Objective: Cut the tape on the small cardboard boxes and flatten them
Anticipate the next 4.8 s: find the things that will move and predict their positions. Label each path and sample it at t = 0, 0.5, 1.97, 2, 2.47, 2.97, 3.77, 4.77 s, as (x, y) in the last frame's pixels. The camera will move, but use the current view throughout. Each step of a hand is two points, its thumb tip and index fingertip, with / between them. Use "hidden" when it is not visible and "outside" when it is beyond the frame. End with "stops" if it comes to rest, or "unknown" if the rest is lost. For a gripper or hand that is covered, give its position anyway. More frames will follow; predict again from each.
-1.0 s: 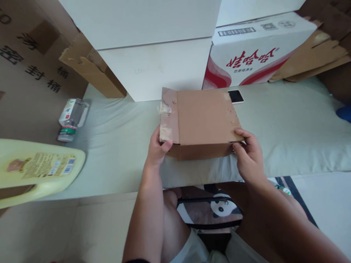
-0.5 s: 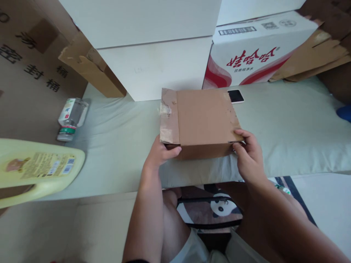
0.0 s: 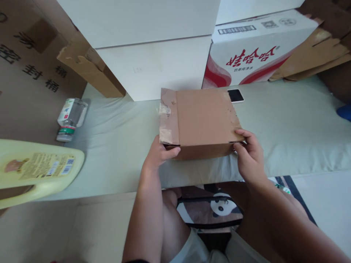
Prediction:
small brown cardboard box: (202, 123) (202, 119) (202, 125) (202, 125) (205, 126) (202, 124) (199, 128) (185, 103)
left hand: (181, 148)/(177, 137) (183, 140)/(178, 131) (182, 146)/(181, 131) (182, 146)/(181, 131) (179, 142)/(179, 130) (171, 131)/(166, 120) (175, 139)/(174, 128) (162, 125)/(157, 117)
right hand: (233, 144)/(234, 133) (231, 142)/(232, 131) (227, 144)/(243, 124) (227, 145)/(244, 124) (231, 144)/(250, 126) (231, 140)/(226, 133) (217, 147)/(221, 131) (214, 151)/(215, 159)

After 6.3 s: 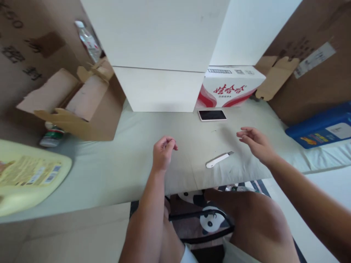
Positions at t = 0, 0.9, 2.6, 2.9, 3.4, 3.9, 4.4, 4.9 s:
small brown cardboard box: (81, 105) (90, 113) (187, 131) (177, 163) (181, 162) (183, 159) stops
white utility knife: (219, 159) (219, 159) (219, 159) (219, 159) (222, 156) (234, 169) (253, 189) (249, 201)
left hand: (174, 140)/(174, 144) (114, 146)/(115, 161) (177, 152)/(175, 168) (157, 138)/(152, 130) (161, 139)/(156, 135) stops
right hand: (237, 136)/(239, 131) (72, 127)/(58, 117) (210, 166)/(206, 147) (209, 158)/(204, 160) (228, 163)/(225, 162) unknown

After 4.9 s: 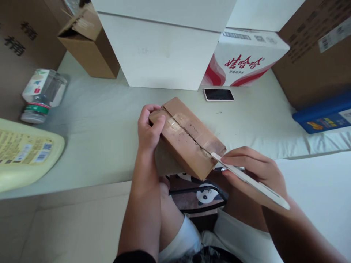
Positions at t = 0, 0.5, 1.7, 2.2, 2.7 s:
small brown cardboard box: (186, 140) (186, 139) hidden (220, 124) (224, 127)
white utility knife: (250, 180) (313, 181) (231, 140) stops
left hand: (164, 116)/(159, 111) (156, 110)/(156, 110) unknown
right hand: (224, 171)/(220, 166) (278, 156)/(275, 153) unknown

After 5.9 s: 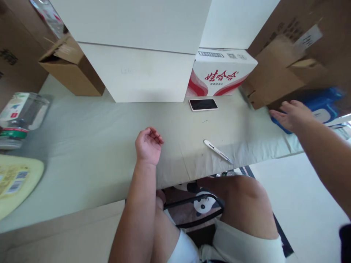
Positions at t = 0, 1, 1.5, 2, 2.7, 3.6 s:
small brown cardboard box: (74, 67) (50, 79) (2, 168) (178, 127) (218, 115) (187, 127)
white utility knife: (217, 151) (217, 151) (217, 151) (217, 151) (217, 151) (212, 142)
left hand: (150, 129)/(153, 131) (90, 143)/(94, 150) (48, 155)/(43, 150) (170, 142)/(166, 130) (161, 143)/(160, 142) (161, 136)/(160, 128)
right hand: (275, 102)/(279, 106) (69, 86)/(74, 77) (139, 155)/(119, 150) (191, 169)/(187, 157) (213, 146)/(207, 131) (214, 146)/(216, 148)

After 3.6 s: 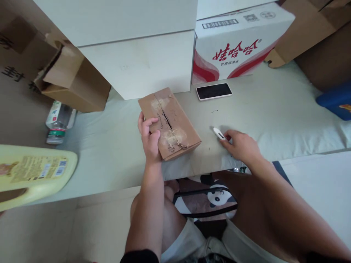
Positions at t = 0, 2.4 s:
small brown cardboard box: (169, 124) (192, 126)
left hand: (158, 131)/(156, 123) (141, 141)/(153, 125)
right hand: (223, 140)/(226, 142) (217, 148)/(211, 128)

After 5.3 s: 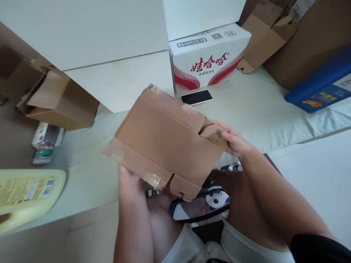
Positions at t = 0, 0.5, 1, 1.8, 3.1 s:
small brown cardboard box: (166, 142) (193, 143) (238, 46) stops
small brown cardboard box: (61, 101) (61, 101) (61, 101) (64, 105) (139, 141)
left hand: (125, 143)/(141, 146) (139, 144)/(143, 143) (137, 140)/(142, 142) (101, 149)/(105, 148) unknown
right hand: (226, 128)/(210, 126) (253, 143)/(258, 153) (259, 70)/(256, 72) (66, 126)/(54, 112) (181, 170)/(169, 154)

